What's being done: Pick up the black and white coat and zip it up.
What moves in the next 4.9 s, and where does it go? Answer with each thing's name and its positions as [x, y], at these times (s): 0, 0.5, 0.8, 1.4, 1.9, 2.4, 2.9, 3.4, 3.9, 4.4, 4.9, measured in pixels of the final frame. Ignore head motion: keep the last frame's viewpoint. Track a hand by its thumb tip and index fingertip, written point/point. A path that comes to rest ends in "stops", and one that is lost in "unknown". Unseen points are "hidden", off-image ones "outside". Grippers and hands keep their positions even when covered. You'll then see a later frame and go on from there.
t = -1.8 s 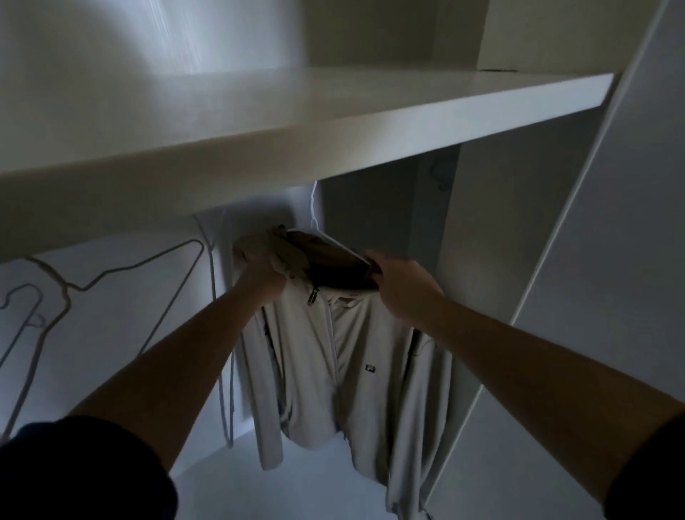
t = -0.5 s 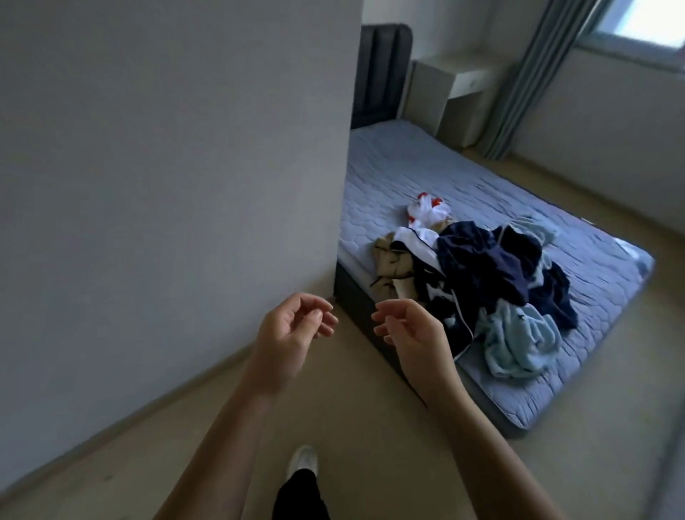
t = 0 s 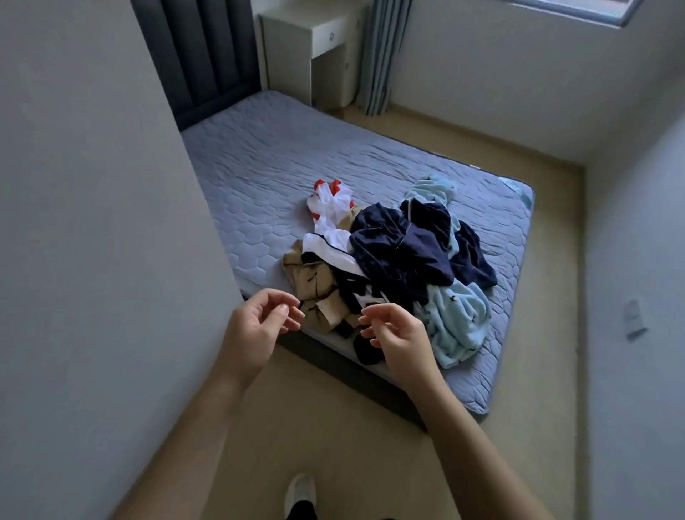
black and white coat: [342, 270] [342, 270] [342, 270] [347, 268] [363, 221] [376, 153] [403, 112] [440, 66] [448, 93] [445, 79] [427, 71]
left hand: [282, 307]/[297, 307] [341, 243]/[350, 243] [349, 258]/[353, 257] [349, 258]/[351, 257] [355, 172]/[361, 172] [378, 4]/[382, 1] [373, 46]/[376, 40] outside/[435, 2] outside outside outside
right hand: [375, 320]/[361, 317] [393, 255]/[383, 249] [383, 280]/[376, 281] [379, 274]/[380, 266] [388, 189]/[389, 192] [413, 129]/[415, 134] outside outside outside outside [471, 11]/[479, 16]

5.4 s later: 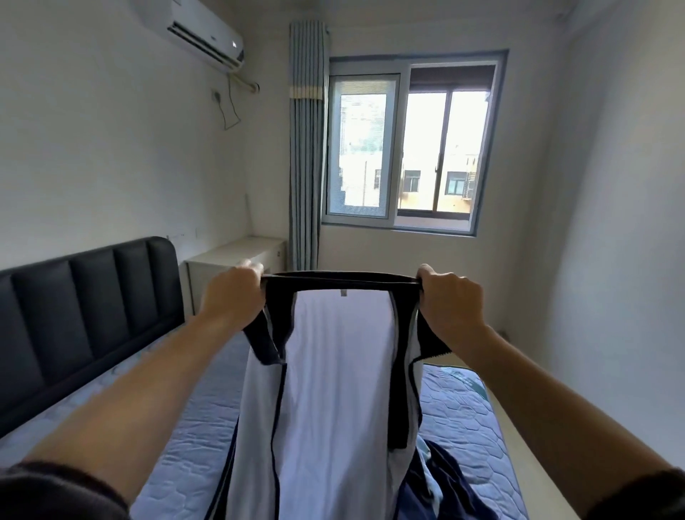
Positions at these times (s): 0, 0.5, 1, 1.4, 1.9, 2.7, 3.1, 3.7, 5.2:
black and white coat: [332, 402] [382, 377] [386, 430] [367, 518] [367, 518] outside outside outside outside
left hand: [263, 274]/[252, 285] [284, 236]/[303, 223] [333, 313]/[346, 310] [349, 478]/[337, 462] outside outside outside outside outside
right hand: [432, 285]/[427, 286] [465, 244]/[441, 237] [427, 316]/[413, 314] [383, 484]/[387, 458] outside outside outside outside outside

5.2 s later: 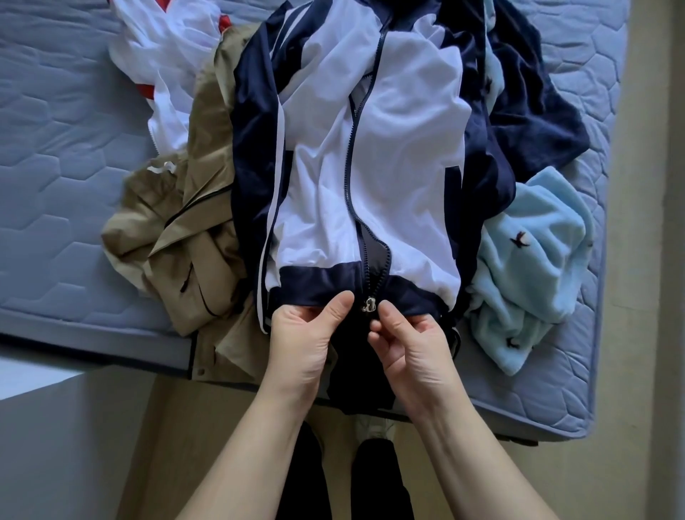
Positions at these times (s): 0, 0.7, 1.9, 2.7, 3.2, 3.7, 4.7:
black and white coat: [364, 166] [362, 166] [356, 172] [358, 84] [354, 72] [369, 62] [397, 55]
left hand: [350, 292]/[358, 284] [356, 301]/[357, 311] [352, 326]/[339, 342] [347, 261]/[328, 229] [321, 299]/[306, 313] [364, 235]/[344, 243] [314, 131]/[311, 139]
right hand: [378, 306]/[376, 304] [380, 294]/[369, 308] [381, 255]/[368, 263] [374, 205]/[359, 215] [376, 183]/[361, 192] [386, 166]/[369, 180] [408, 156]/[388, 171]

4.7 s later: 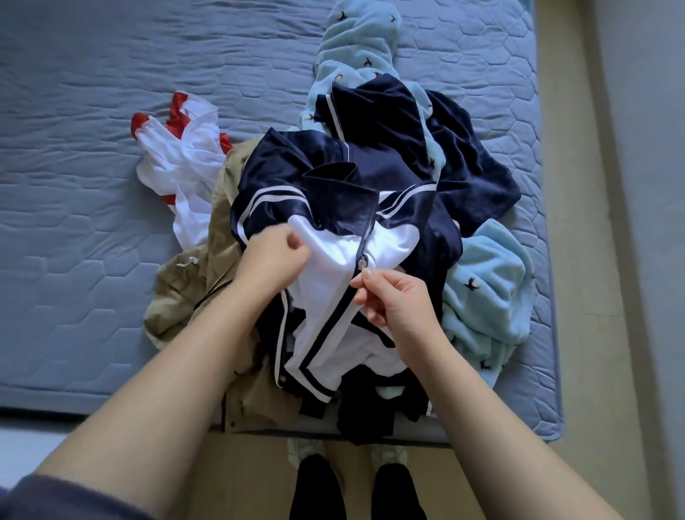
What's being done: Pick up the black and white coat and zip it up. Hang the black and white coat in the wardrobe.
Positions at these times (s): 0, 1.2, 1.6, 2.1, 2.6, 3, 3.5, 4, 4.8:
black and white coat: [337, 268] outside hidden hidden hidden hidden hidden hidden hidden
right hand: [363, 269]/[350, 284] [279, 154]/[277, 204] unknown

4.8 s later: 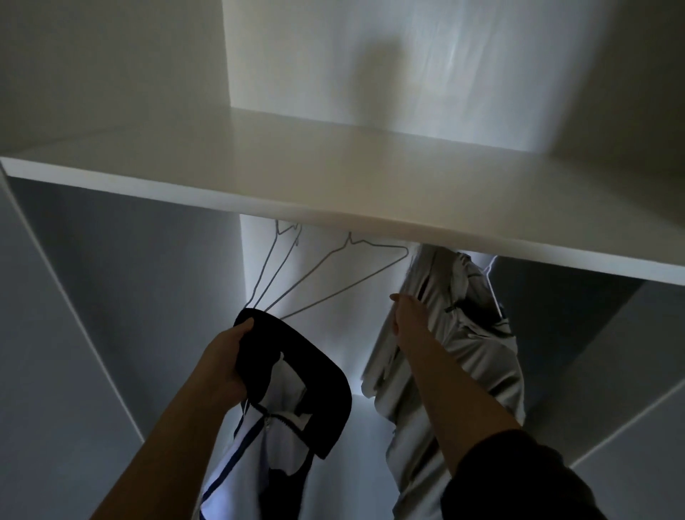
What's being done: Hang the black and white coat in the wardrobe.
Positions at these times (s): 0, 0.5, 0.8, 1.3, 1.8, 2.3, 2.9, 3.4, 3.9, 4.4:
black and white coat: [278, 423] [305, 455] outside outside outside outside outside outside outside outside
white wire hanger: [401, 287] [426, 325] [435, 415] outside [614, 487] [473, 439] [317, 472] [319, 485] [330, 497] outside
left hand: [259, 321]/[275, 330] [278, 336]/[299, 347] [264, 382]/[285, 396] [277, 458]/[287, 488] [320, 460]/[329, 489] [321, 405]/[338, 422] [209, 342]/[198, 381] [182, 343]/[191, 376] [213, 349]/[185, 396] [226, 301]/[221, 349]
right hand: [401, 305]/[388, 298] [424, 361]/[405, 355] [415, 464]/[420, 505] outside outside outside outside outside outside outside

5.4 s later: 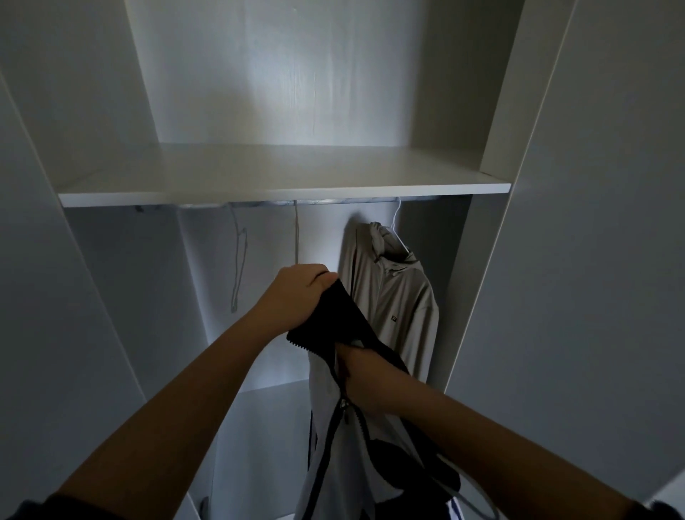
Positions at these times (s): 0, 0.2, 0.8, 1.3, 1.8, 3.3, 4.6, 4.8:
black and white coat: [359, 440] [364, 434] [380, 457] [401, 438] [383, 435] [377, 299] [360, 291] [357, 292]
white wire hanger: [455, 488] [396, 430] [423, 392] [449, 336] [415, 318] [373, 232] [365, 231] [365, 231]
left hand: [329, 267]/[321, 292] [314, 256]/[306, 281] [354, 320]/[341, 347] [339, 300]/[342, 306] [381, 312]/[372, 323] [344, 237]/[349, 241] [340, 245]/[342, 244] [342, 243]/[344, 242]
right hand: [342, 370]/[332, 355] [367, 405]/[352, 405] [381, 370]/[358, 363] [454, 326]/[421, 315] [402, 320]/[405, 341] [368, 229]/[367, 240] [366, 286]/[365, 289] [347, 281]/[351, 283]

